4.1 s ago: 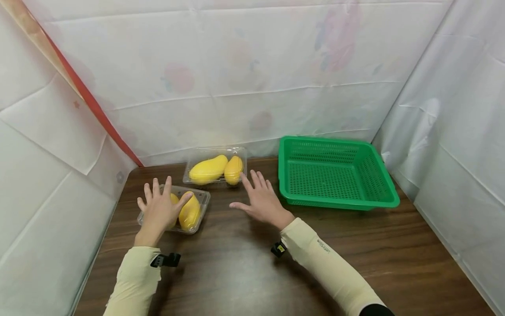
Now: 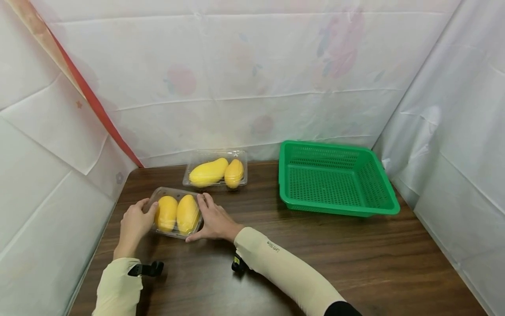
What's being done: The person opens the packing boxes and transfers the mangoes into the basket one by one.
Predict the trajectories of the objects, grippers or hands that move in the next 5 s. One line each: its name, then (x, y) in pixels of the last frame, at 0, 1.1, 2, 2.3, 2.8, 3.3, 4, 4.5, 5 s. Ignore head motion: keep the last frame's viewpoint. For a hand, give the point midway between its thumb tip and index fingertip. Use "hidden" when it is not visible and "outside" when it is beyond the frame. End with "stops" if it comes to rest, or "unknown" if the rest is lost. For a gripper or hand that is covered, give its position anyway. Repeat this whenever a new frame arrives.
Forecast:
clear plastic clamshell box: (177, 212) (191, 210) (194, 214) (194, 215) (202, 216) (214, 219) (238, 225) (244, 229) (243, 229)
yellow mango: (188, 214) (203, 211) (206, 215) (207, 216) (214, 217) (227, 220) (249, 226) (255, 230) (255, 230)
yellow mango: (166, 213) (180, 210) (183, 215) (184, 217) (191, 218) (203, 220) (226, 226) (232, 230) (231, 229)
left hand: (142, 201) (157, 200) (161, 206) (160, 207) (169, 208) (182, 211) (206, 219) (214, 225) (217, 233)
right hand: (183, 216) (200, 215) (202, 218) (203, 219) (212, 221) (226, 224) (251, 231) (257, 236) (256, 236)

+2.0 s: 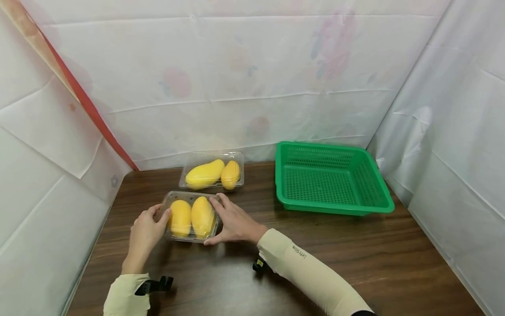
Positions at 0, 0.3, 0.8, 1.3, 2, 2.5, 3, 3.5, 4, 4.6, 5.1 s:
clear plastic clamshell box: (191, 216) (191, 217) (199, 219) (212, 221) (235, 226) (241, 231) stops
yellow mango: (203, 217) (204, 218) (211, 219) (224, 221) (247, 227) (253, 231) stops
yellow mango: (180, 218) (180, 219) (188, 220) (201, 223) (223, 228) (229, 232) stops
left hand: (157, 209) (156, 210) (165, 211) (179, 213) (203, 221) (211, 227) (215, 235) stops
right hand: (200, 220) (200, 222) (209, 223) (223, 226) (248, 232) (254, 237) (254, 237) (254, 239) (255, 243) stops

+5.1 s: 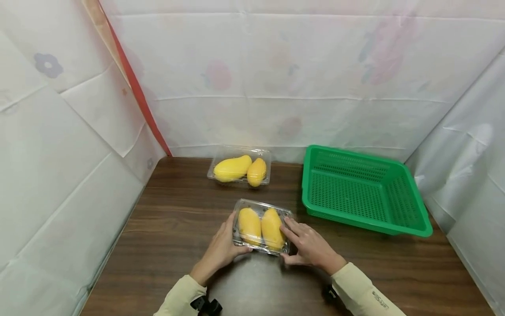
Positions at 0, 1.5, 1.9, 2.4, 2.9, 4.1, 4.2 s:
clear plastic clamshell box: (261, 226) (260, 217) (261, 216) (260, 215) (260, 217) (263, 220) (262, 221)
yellow mango: (249, 226) (250, 217) (250, 216) (250, 216) stops
left hand: (236, 231) (250, 242) (258, 241) (258, 239) (256, 241) stops
right hand: (275, 243) (277, 244) (276, 244) (276, 240) (273, 245) (279, 222) (279, 224)

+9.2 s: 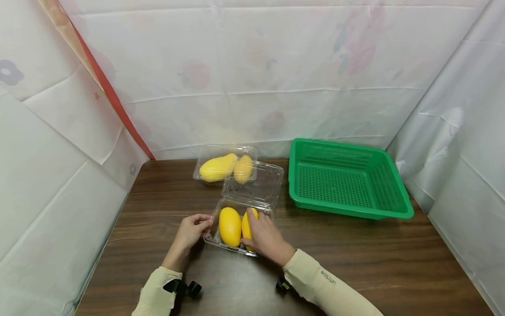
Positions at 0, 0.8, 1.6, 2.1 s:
right hand: (236, 227) (238, 224) (237, 226) (238, 217)

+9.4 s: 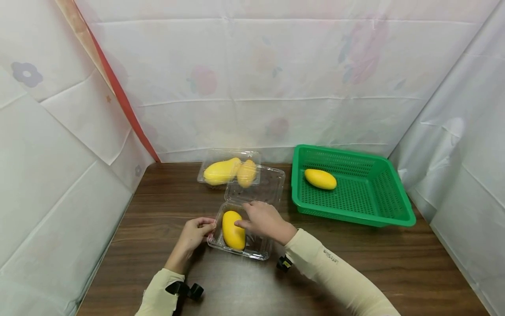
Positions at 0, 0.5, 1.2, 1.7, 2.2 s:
right hand: (232, 217) (230, 228) (225, 236) (223, 236) (227, 234)

